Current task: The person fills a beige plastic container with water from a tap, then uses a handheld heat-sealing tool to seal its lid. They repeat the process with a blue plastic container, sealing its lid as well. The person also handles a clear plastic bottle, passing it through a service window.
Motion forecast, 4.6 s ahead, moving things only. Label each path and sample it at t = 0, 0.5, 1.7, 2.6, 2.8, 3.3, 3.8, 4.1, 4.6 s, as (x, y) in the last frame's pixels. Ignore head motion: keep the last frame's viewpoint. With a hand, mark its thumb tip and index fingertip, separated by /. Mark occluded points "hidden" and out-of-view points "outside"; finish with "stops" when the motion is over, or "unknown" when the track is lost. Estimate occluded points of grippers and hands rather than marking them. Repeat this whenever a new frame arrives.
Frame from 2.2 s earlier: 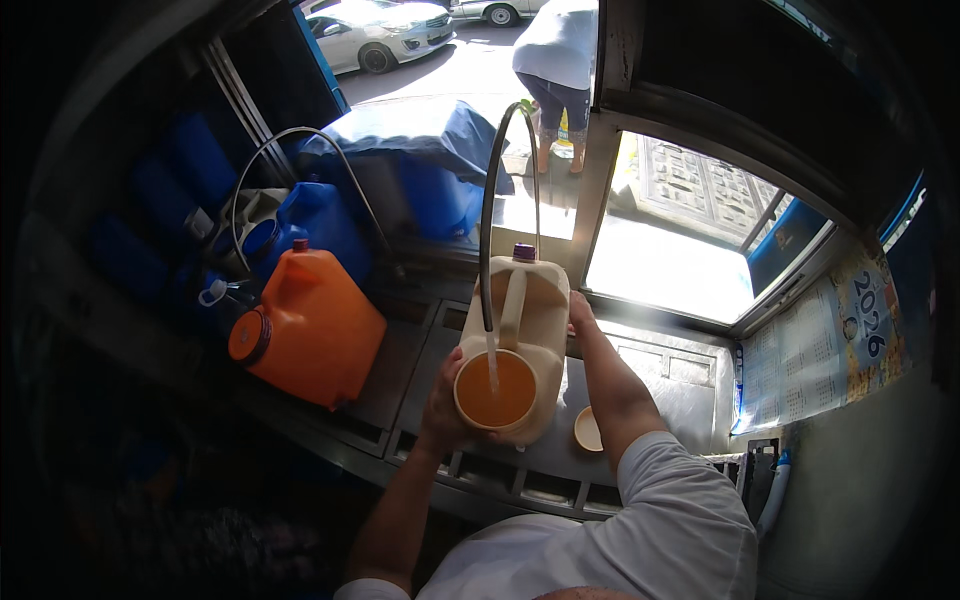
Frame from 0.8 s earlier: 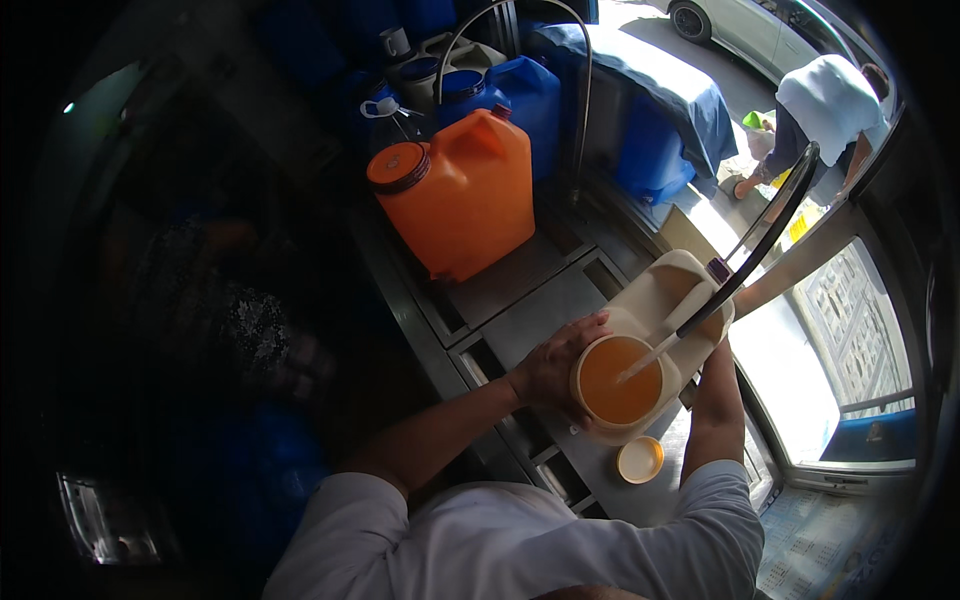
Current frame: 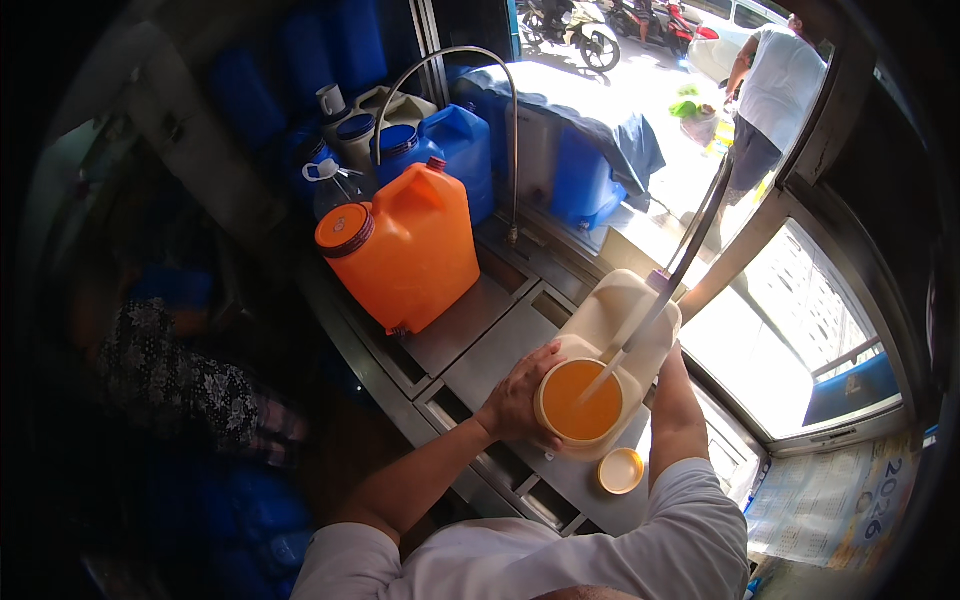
left hand: (562, 452)/(563, 358) (561, 452)/(562, 358) (339, 498)/(330, 487) (339, 459)/(335, 456) (343, 456)/(338, 453) (334, 461)/(331, 461) (345, 449)/(341, 448) (362, 448)/(362, 433) (442, 418)/(458, 352)

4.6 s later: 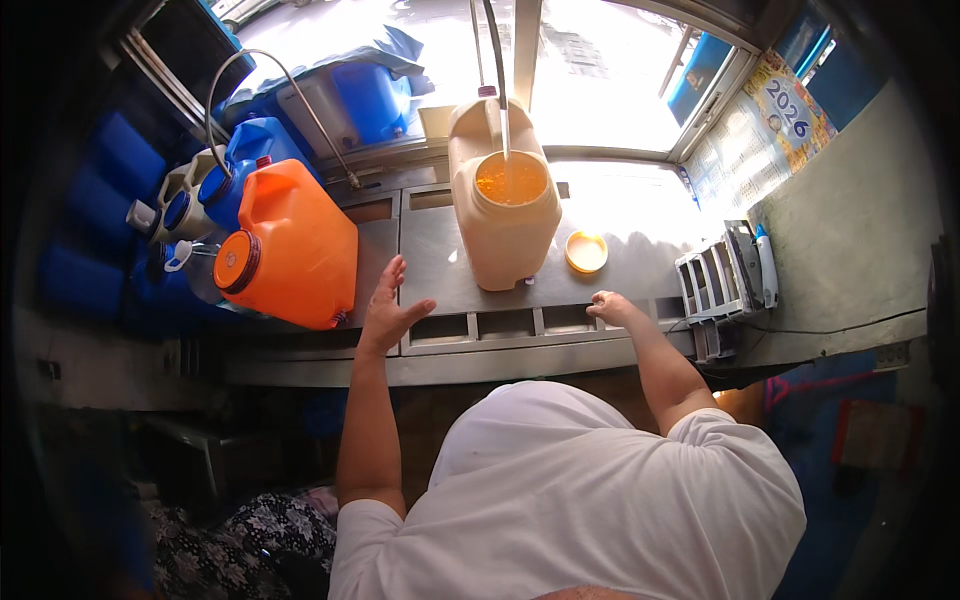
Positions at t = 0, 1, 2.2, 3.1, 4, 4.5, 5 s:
left hand: (433, 302)/(395, 258) (519, 253)/(458, 188) (521, 256)/(463, 184) (524, 254)/(464, 184) (525, 246)/(466, 183) (524, 243)/(461, 177) (526, 253)/(467, 180)
right hand: (587, 312)/(593, 301) (521, 182)/(515, 170) (511, 171)/(515, 160) (516, 193)/(519, 181) (603, 265)/(602, 265) (573, 230)/(578, 223) (502, 171)/(512, 171)

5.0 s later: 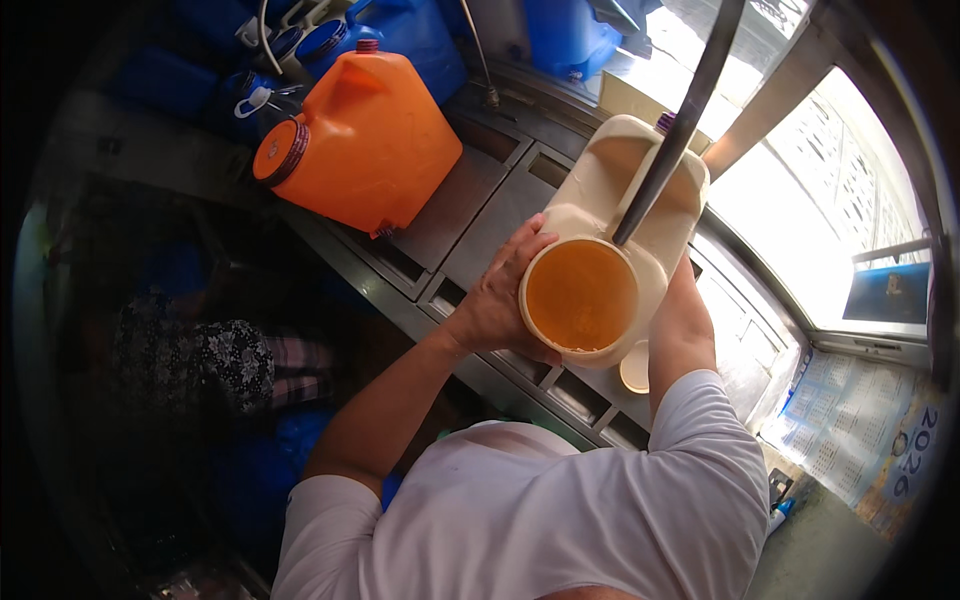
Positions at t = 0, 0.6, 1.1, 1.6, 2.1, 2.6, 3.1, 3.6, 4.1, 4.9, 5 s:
beige plastic water container: (618, 232) (615, 236) (620, 238) (623, 235) (621, 237) (618, 243) (608, 253) stops
beige screw lid: (636, 367) (636, 367) (636, 367) (636, 367) (636, 367) (636, 367) (591, 398) (379, 357) (355, 350) (349, 359) (330, 355)
translucent inner cap: hidden hidden hidden hidden hidden hidden hidden hidden (378, 333) (397, 306) (372, 307)
left hand: (550, 368)/(553, 238) (563, 356)/(562, 233) (562, 354)/(560, 233) (558, 361)/(558, 237) (558, 360)/(557, 240) (558, 362)/(553, 234) (520, 353)/(503, 307) (373, 291)/(457, 299) (359, 287)/(430, 303) (369, 286)/(435, 287) (343, 303)/(416, 281)
right hand: (651, 201)/(665, 204) (662, 215)/(672, 216) (664, 214)/(673, 209) (663, 207)/(672, 200) (660, 221)/(676, 204) (661, 337)/(667, 327) (615, 393)/(621, 386) (391, 376)/(413, 301) (378, 364)/(393, 302) (358, 374)/(406, 303) (341, 378)/(390, 303)

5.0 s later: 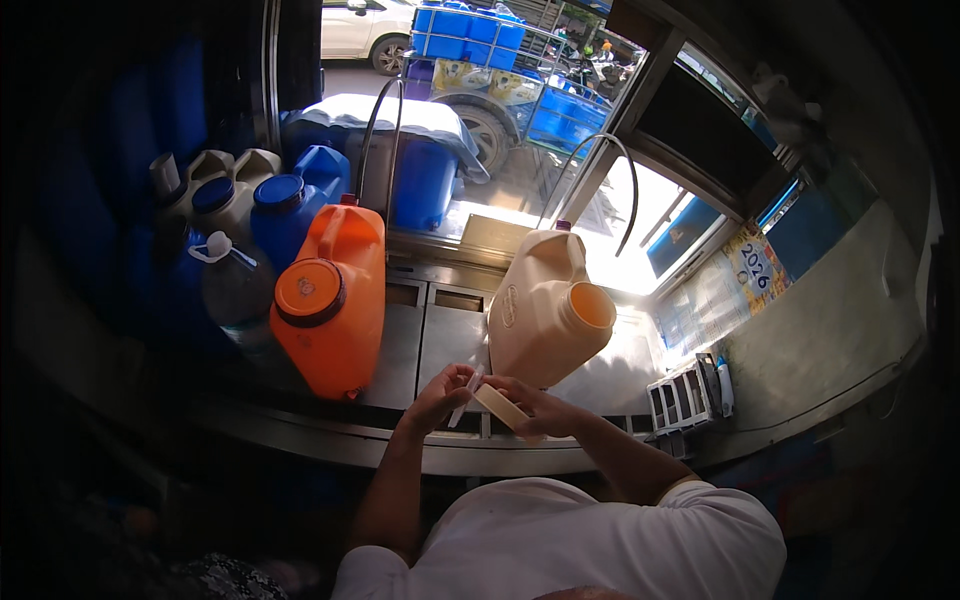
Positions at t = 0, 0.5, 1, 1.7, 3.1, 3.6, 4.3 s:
beige screw lid: (506, 409) (506, 436) (603, 442) (631, 315) (590, 306) stops
translucent inner cap: (465, 397) (429, 363) (589, 310) (594, 311) hidden hidden hidden
left hand: (462, 391)/(476, 369) (454, 385)/(426, 326) (597, 331)/(601, 296) (598, 343)/(602, 280) (565, 334)/(564, 279) (563, 339)/(552, 282) (557, 345)/(536, 301)
right hand: (514, 429)/(487, 379) (507, 465)/(499, 415) (588, 459)/(588, 423) (617, 334)/(617, 300) (626, 362)/(624, 357) (621, 475)/(625, 473) (678, 456)/(682, 452)

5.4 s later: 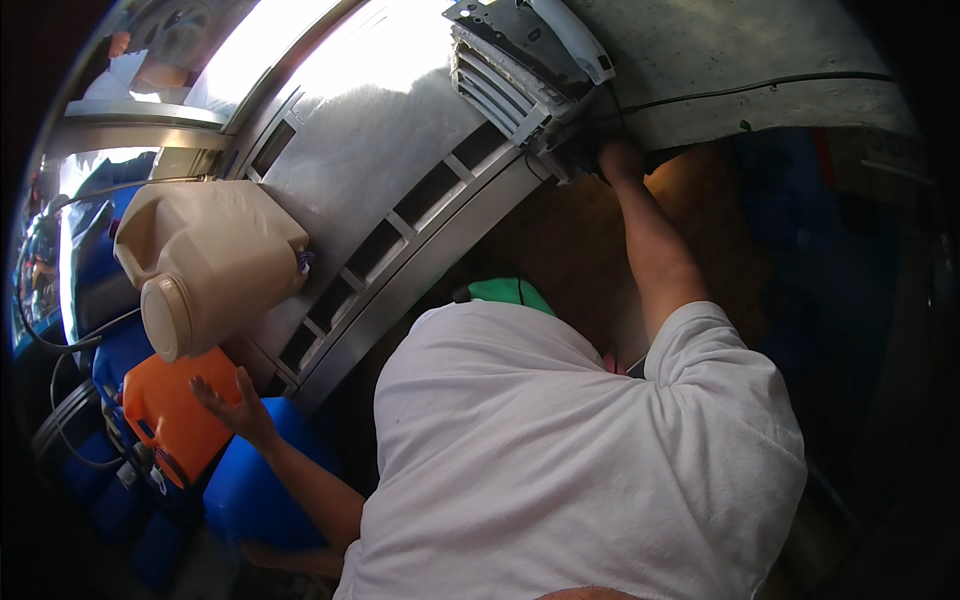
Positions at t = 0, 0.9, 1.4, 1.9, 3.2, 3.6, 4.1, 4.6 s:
purple shrink seal band: hidden (414, 285) (276, 373) (181, 324) (197, 279) (197, 283) (204, 296) (202, 297)
white and blue heat gun: (570, 36) (570, 36) (570, 36) (570, 36) (567, 22) (341, 85) (269, 217) (238, 225)
left hand: (237, 370)/(194, 379) (383, 326)/(360, 293) (258, 376)/(249, 366) (157, 345)/(150, 321) (210, 292)/(158, 256) (208, 310)/(157, 256) (204, 314)/(161, 258) (199, 318)/(155, 262)
right hand: (604, 145)/(607, 148) (397, 291)/(390, 288) (237, 377)/(231, 364) (164, 287)/(158, 283) (563, 47)/(573, 39) (376, 96)/(368, 92) (300, 214)/(294, 193) (278, 234)/(265, 191)

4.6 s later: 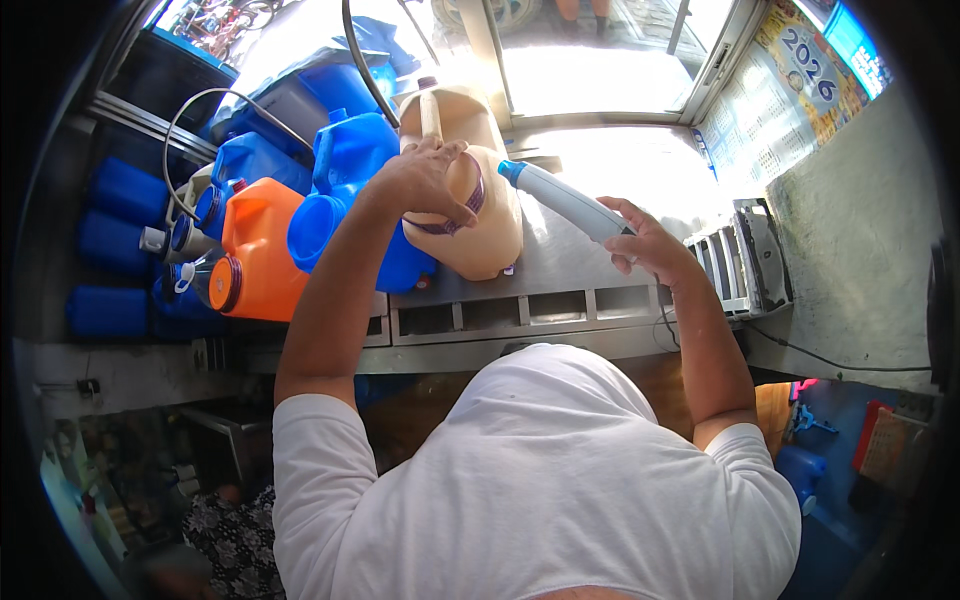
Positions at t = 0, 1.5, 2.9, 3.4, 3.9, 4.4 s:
white and blue heat gun: (570, 206) (579, 195) (586, 191) (576, 191) (576, 190) (561, 196)
left hand: (463, 221)/(456, 144) (470, 213)/(456, 146) (474, 200)/(470, 162) (479, 201)/(470, 146) (460, 164)/(471, 160) (447, 161)/(451, 138)
right hand: (607, 244)/(598, 206) (632, 221)/(601, 194) (636, 221)/(607, 186) (634, 226)/(602, 190) (634, 222)/(606, 190) (633, 232)/(600, 191)

